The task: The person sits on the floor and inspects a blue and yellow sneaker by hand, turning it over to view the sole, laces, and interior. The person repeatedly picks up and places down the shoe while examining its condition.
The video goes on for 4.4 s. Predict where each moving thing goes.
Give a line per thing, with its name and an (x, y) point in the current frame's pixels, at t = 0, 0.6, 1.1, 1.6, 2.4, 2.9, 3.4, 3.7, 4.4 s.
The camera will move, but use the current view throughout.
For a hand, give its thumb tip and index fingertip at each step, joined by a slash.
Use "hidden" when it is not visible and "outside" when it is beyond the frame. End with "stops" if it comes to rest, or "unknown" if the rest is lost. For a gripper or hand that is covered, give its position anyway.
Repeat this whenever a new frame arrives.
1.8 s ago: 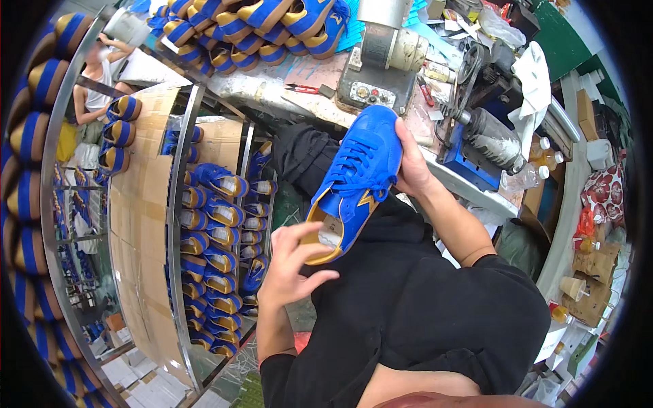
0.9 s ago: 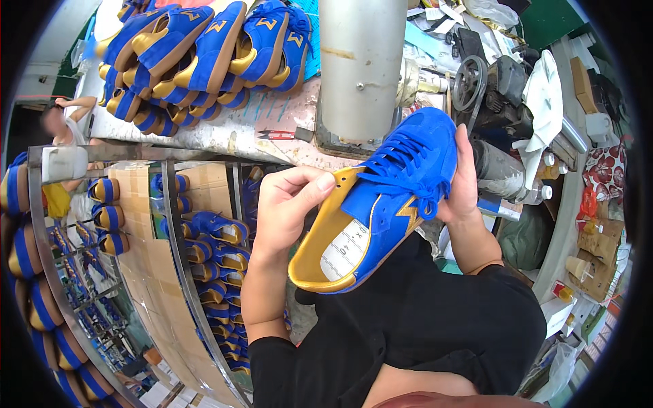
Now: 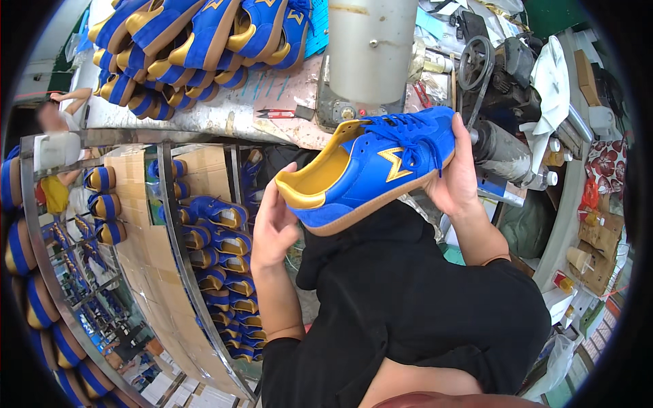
blue and yellow sneaker: (369, 168) (380, 158) (328, 226) (343, 259) (333, 264) (331, 267) (335, 270) (334, 270) (331, 262)
small gray rubbing block: (304, 112) (304, 112) (304, 112) (307, 107) (331, 281) (332, 293) (325, 266) (328, 269) (332, 295)
left hand: (295, 220)/(294, 167) (303, 187)/(299, 143) (326, 280)/(319, 262) (334, 298)/(334, 282) (327, 275)/(329, 279) stops
right hand: (459, 116)/(419, 116) (478, 136)/(435, 121) (335, 194)/(335, 177) (307, 113)/(308, 104) (350, 277)/(331, 276) (348, 286)/(329, 286) (341, 266)/(324, 264) (343, 269)/(326, 266) (347, 289)/(329, 289)

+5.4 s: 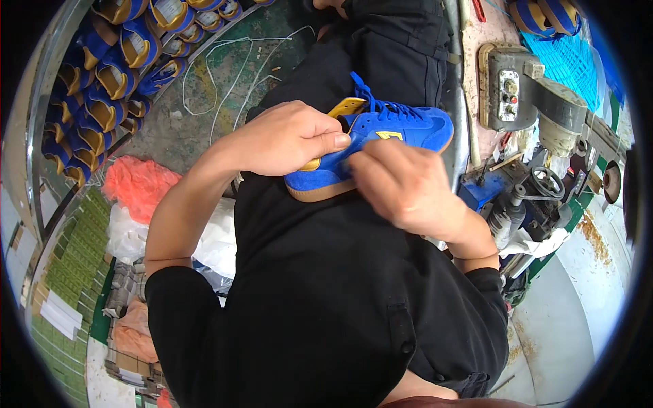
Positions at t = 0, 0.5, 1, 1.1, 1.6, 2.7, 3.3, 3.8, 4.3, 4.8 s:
blue and yellow sneaker: (367, 138) (428, 158) (521, 169) (533, 175) (555, 187) (520, 117) (443, 80) (363, 103) (388, 106) (366, 106)
small gray rubbing block: (348, 166) hidden hidden hidden hidden hidden (484, 145) (419, 163) (399, 170) (439, 166)
left hand: (347, 142)/(316, 149) (390, 155)/(356, 155) (520, 161)/(540, 93) (555, 171)/(554, 78) (599, 157)/(584, 93) (430, 5)/outside outside (355, 3)/outside (402, 20)/(387, 6) (339, 16)/outside
right hand: (370, 178)/(362, 159) (519, 163)/(512, 133) (534, 201)/(517, 188) (536, 207)/(521, 195) (532, 240)/(525, 216) (540, 194)/(536, 132) (464, 156)/(482, 97) (413, 167)/(426, 142) (406, 183)/(409, 167) (433, 167)/(440, 162)

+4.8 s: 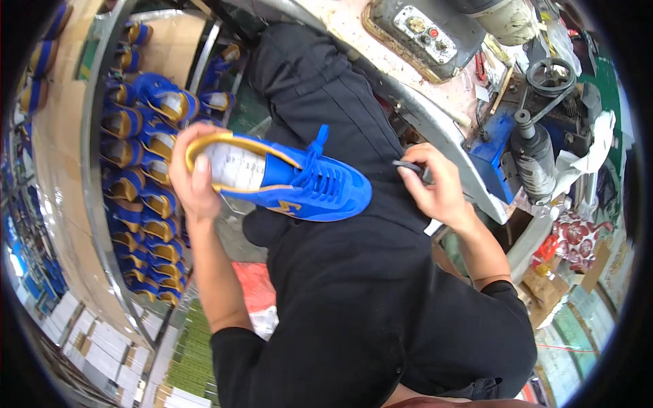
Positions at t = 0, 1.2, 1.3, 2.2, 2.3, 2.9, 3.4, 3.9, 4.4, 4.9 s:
blue and yellow sneaker: (286, 182) (468, 54) (472, 46) (499, 73) (519, 100) (508, 59) (401, 71) (162, 166) hidden outside
small gray rubbing block: (410, 167) hidden hidden hidden hidden hidden hidden hidden (349, 133) (345, 123)
left hand: (205, 157)/(208, 129) (323, 86)/outside (323, 85)/outside (376, 59)/outside (428, 81)/outside outside (322, 138)/outside (182, 247)/(133, 231) outside (203, 96)/(178, 97)
right hand: (406, 172)/(406, 164) (543, 111)/(528, 76) (540, 106)/(526, 70) (554, 151)/(530, 107) (560, 183)/(541, 139) (556, 171)/(534, 129) (491, 107)/(459, 96) (353, 52)/(326, 68) (336, 111)/(331, 109) (341, 97)/(325, 109)

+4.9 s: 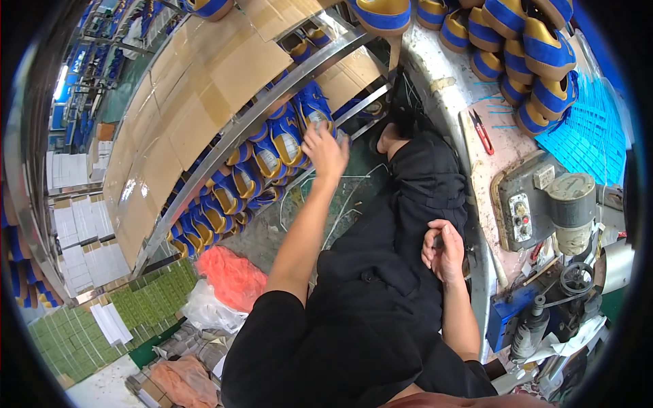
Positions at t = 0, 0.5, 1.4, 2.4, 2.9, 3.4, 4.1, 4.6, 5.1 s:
blue and yellow sneaker: (313, 108) (347, 123) (456, 261) (454, 261) (510, 265) (560, 276) (540, 264) (495, 266) (484, 291)
left hand: (346, 138)/(329, 123) (349, 182)/(344, 175) (418, 269)/(427, 251) (419, 262)/(426, 250) (491, 259)/(499, 262) (542, 256)/(556, 257) (496, 246)/(510, 241) (409, 271)/(415, 170) (422, 290)/(446, 249)
right hand: (448, 225)/(432, 225) (442, 227)/(428, 214) (497, 273)/(488, 244) (492, 278)/(483, 249) (527, 300)/(524, 271) (556, 325)/(562, 285) (550, 313)/(557, 274) (549, 301)/(543, 249) (530, 323)/(513, 277)

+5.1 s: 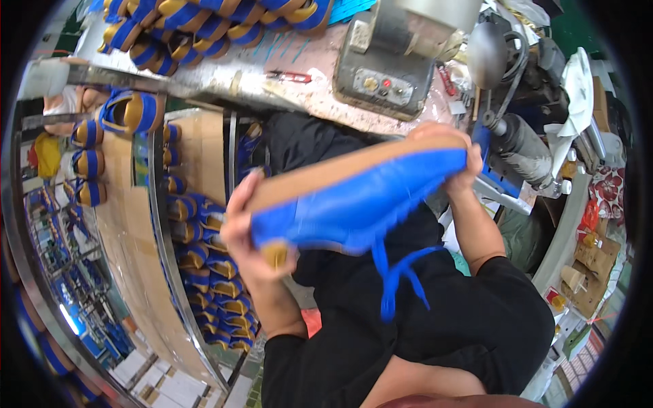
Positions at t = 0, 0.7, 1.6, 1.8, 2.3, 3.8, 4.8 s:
blue and yellow sneaker: (352, 199) (432, 133) (436, 100) (429, 97) (420, 87) (370, 92) (340, 105)
left hand: (308, 247)/(251, 219) (360, 182)/(288, 56) (352, 91)/(310, 2) (327, 80)/(298, 4) (310, 58)/(292, 8) (204, 98)/(222, 65) (147, 124)/(158, 84)
right hand: (485, 155)/(420, 139) (554, 147)/(511, 118) (546, 147)/(512, 121) (541, 140)/(502, 116) (536, 135)/(493, 109) (496, 96)/(453, 89) (473, 92)/(437, 115)

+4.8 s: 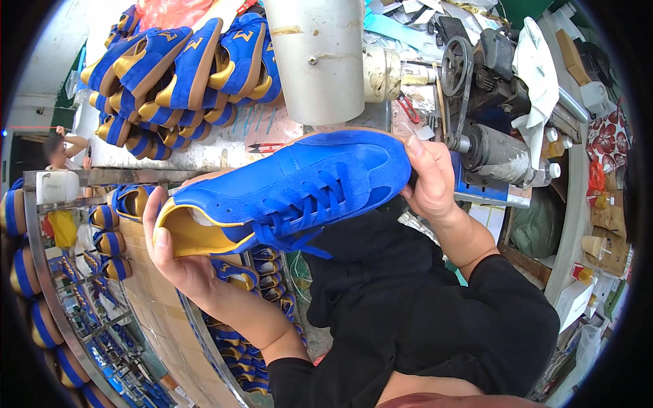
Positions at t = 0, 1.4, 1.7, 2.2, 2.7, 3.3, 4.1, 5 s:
blue and yellow sneaker: (291, 192) (255, 200) (250, 192) (326, 199) (346, 222) (327, 221) (287, 199) (134, 244)
left hand: (156, 230)/(156, 189) (130, 259)/(146, 225) (126, 241)/(144, 211) (258, 228)/(291, 222) (337, 318)/(302, 266) (328, 354)/(286, 296) (240, 266)/(234, 217) (168, 230)/(148, 249)
right hand: (412, 135)/(385, 167) (358, 108)/(323, 134) (358, 102)/(322, 133) (374, 154)/(369, 156) (386, 123)/(357, 130) (377, 92)/(351, 129) (377, 112)/(357, 117) (335, 212)/(334, 213)

